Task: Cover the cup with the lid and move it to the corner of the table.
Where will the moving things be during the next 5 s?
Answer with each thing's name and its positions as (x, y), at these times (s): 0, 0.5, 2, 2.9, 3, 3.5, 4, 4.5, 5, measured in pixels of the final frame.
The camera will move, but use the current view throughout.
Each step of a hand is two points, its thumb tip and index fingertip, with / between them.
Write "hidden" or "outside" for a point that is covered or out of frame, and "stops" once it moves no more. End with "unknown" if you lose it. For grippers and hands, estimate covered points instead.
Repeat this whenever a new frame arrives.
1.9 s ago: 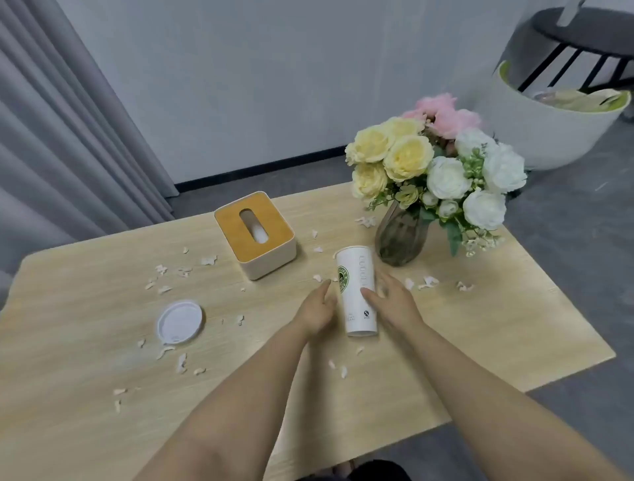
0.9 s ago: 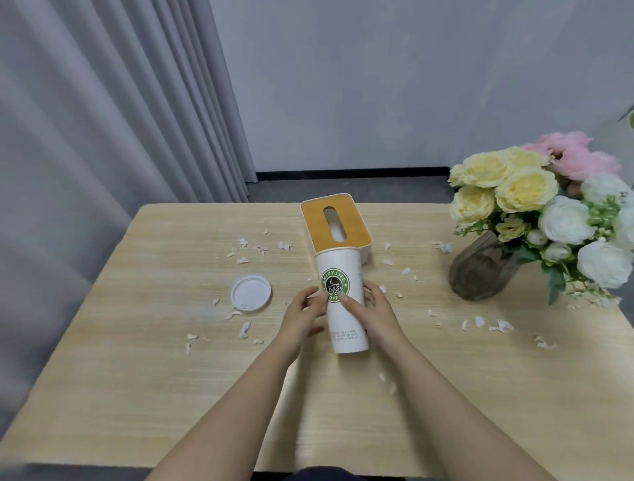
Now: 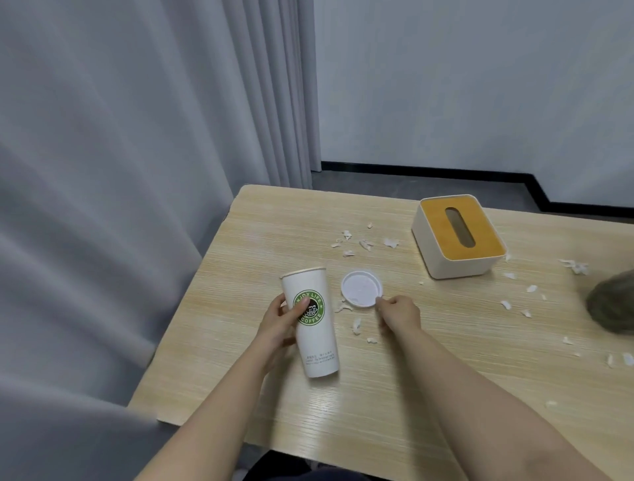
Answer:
white paper cup with green logo: (312, 322) (324, 320) (468, 331) (464, 340) (460, 341) (456, 348) (457, 355) stops
white plastic cup lid: (361, 289) (376, 290) (474, 263) (466, 287) (462, 290) (459, 304) (453, 310) stops
left hand: (308, 301)/(299, 295) (327, 298)/(312, 285) (488, 320)/(451, 273) (474, 338)/(445, 292) (467, 341)/(442, 294) (444, 301)/(436, 276) (454, 310)/(451, 287) (445, 302)/(447, 290) (439, 294)/(447, 291)
right hand: (378, 296)/(381, 311) (391, 290)/(397, 296) (475, 280)/(475, 239) (470, 301)/(476, 266) (463, 308)/(472, 270) (476, 307)/(475, 279) (483, 304)/(473, 284) (480, 303)/(467, 285) (478, 302)/(462, 287)

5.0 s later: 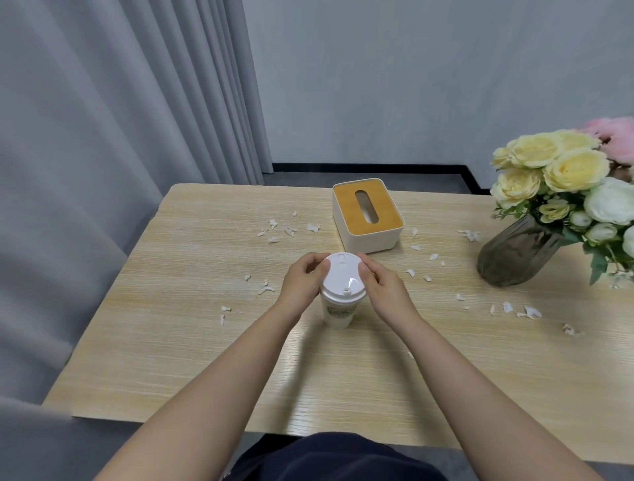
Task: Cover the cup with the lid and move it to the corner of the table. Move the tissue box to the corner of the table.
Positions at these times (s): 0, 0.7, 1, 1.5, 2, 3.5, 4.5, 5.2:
white paper cup with green logo: (340, 310) (342, 311) (344, 300) (281, 236) (198, 190) (169, 175) stops
white plastic cup lid: (344, 276) (343, 275) (341, 262) (274, 201) (189, 160) (156, 145) stops
left hand: (326, 260)/(334, 257) (342, 286)/(327, 269) (336, 263)/(326, 257) (260, 204)/(261, 205) (176, 165)/(181, 171) (145, 151)/(143, 160) (310, 210)/(301, 209) (354, 230)/(350, 214)
right hand: (358, 263)/(350, 253) (349, 277)/(356, 261) (359, 260)/(351, 244) (291, 201)/(291, 193) (202, 162)/(201, 160) (165, 143)/(176, 149) (345, 182)/(354, 181) (384, 219)/(390, 212)

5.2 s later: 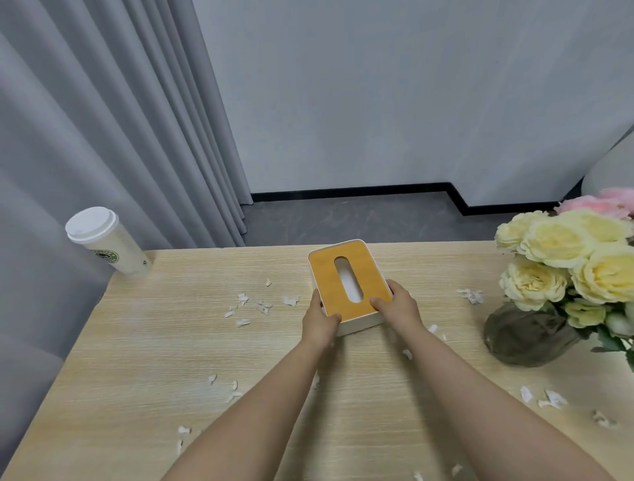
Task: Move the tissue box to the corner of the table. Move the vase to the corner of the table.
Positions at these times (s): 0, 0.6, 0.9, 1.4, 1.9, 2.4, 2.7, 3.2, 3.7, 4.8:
white tissue box with orange top: (350, 286) (249, 263) (194, 258) (177, 261) (180, 266) stops
glass vase of roses: (531, 332) (531, 332) (531, 332) (531, 332) (531, 332) (531, 332) (531, 332) (531, 332) (524, 335) (386, 300)
left hand: (337, 314)/(331, 292) (231, 293)/(227, 269) (172, 287)/(171, 263) (154, 286)/(152, 262) (150, 296)/(140, 277) (242, 335)/(231, 308) (358, 392)/(347, 352) (476, 405)/(460, 357) (515, 366)/(485, 311) (390, 333)/(361, 287)
right hand: (372, 297)/(377, 283) (267, 271)/(272, 257) (207, 265)/(216, 250) (188, 269)/(197, 257) (204, 284)/(229, 268) (290, 326)/(311, 302) (401, 378)/(419, 349) (538, 401)/(560, 385) (534, 340)/(569, 343) (386, 302)/(403, 283)

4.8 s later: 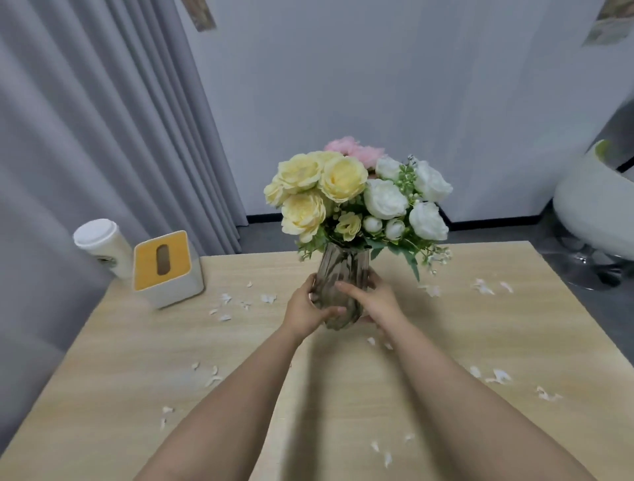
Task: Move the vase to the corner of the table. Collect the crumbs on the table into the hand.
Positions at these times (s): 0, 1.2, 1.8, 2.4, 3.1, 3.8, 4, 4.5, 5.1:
glass vase of roses: (341, 286) (80, 307) (97, 309) (100, 312) stops
left hand: (343, 312)/(322, 277) (91, 325)/(57, 311) (108, 325)/(74, 311) (110, 327)/(84, 314) (96, 338)/(101, 340) (140, 355)/(165, 341) (132, 344)/(155, 331) (163, 331)/(187, 324) (195, 329)/(215, 324)
right hand: (335, 282)/(351, 268) (64, 311)/(88, 286) (83, 312)/(105, 284) (91, 318)/(119, 286) (152, 330)/(182, 291) (263, 351)/(275, 329) (254, 356)/(264, 337) (259, 344)/(266, 332) (260, 297)/(273, 295)

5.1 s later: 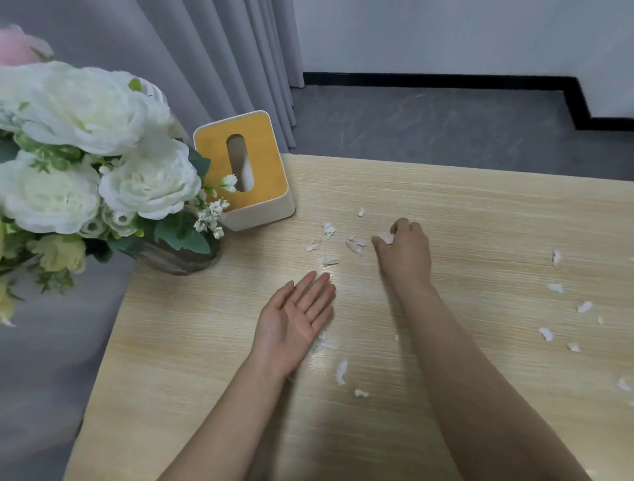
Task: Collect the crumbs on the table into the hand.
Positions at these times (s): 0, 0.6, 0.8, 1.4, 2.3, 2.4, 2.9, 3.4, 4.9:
white paper scrap: (387, 238) (315, 298) (295, 326) (295, 327) (301, 318) (303, 318) (298, 318) (294, 323) (286, 332)
tiny white paper scrap: (361, 212) (361, 212) (361, 212) (361, 212) (328, 266) (325, 272) (307, 302) (303, 306) hidden
white paper scrap: (355, 244) (355, 244) (355, 244) (355, 244) (355, 244) (355, 244) (355, 244) (354, 254) (285, 317)
left hand: (299, 284)/(322, 275) (311, 288)/(342, 283) (307, 290)/(341, 279) (298, 287)/(320, 272) (305, 282)/(326, 274) (304, 285)/(330, 270) (299, 279)/(324, 268) (293, 282)/(318, 272) (288, 294)/(310, 277)
right hand: (376, 236)/(394, 233) (321, 302)/(316, 301) (305, 333)/(301, 336) (372, 225)/(371, 217) (312, 288)/(305, 286) (306, 305)/(299, 304) (360, 245)/(359, 234) (357, 254)/(354, 252) (329, 260)/(328, 261)

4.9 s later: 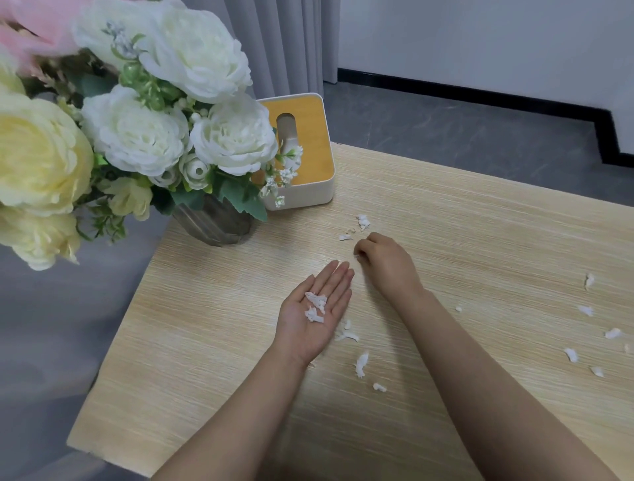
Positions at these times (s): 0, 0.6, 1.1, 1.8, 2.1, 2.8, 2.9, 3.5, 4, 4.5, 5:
white paper scrap: (314, 315) (319, 311) (317, 309) (300, 323) (306, 341) (307, 407) (296, 415) (222, 444) (204, 417) (239, 416) (232, 401)
white paper scrap: (316, 300) (321, 295) (320, 293) (304, 305) (310, 323) (307, 386) (296, 394) (221, 424) (205, 397) (239, 399) (234, 382)
thin white paper scrap: (358, 254) (328, 292) (332, 287) (317, 299) (323, 316) hidden hidden hidden hidden hidden hidden
white paper scrap: (363, 221) (363, 221) (363, 221) (339, 247) (345, 276) (316, 396) (305, 404) (228, 434) (210, 407) (244, 410) (240, 390)
forked white paper scrap: (348, 333) (348, 333) (348, 333) (348, 333) (348, 333) (348, 333) (348, 333) (348, 333) (339, 332) (251, 394) (254, 376)
left hand: (321, 278)/(345, 265) (325, 275)/(349, 265) (324, 273)/(349, 262) (309, 285)/(333, 272) (314, 301)/(339, 288) (322, 363)/(345, 342) (315, 368)/(334, 345) (233, 420)/(267, 361) (218, 370)/(246, 362) (257, 374)/(274, 382) (246, 365)/(273, 356)
right hand: (362, 252)/(359, 253) (333, 291)/(320, 283) (356, 235)/(368, 210) (344, 242)/(341, 237) (344, 275)/(342, 272) (327, 392)/(315, 374) (343, 384)/(335, 367) (355, 342)/(353, 318) (341, 335)/(339, 333) (254, 389)/(250, 385) (316, 340)/(318, 321)

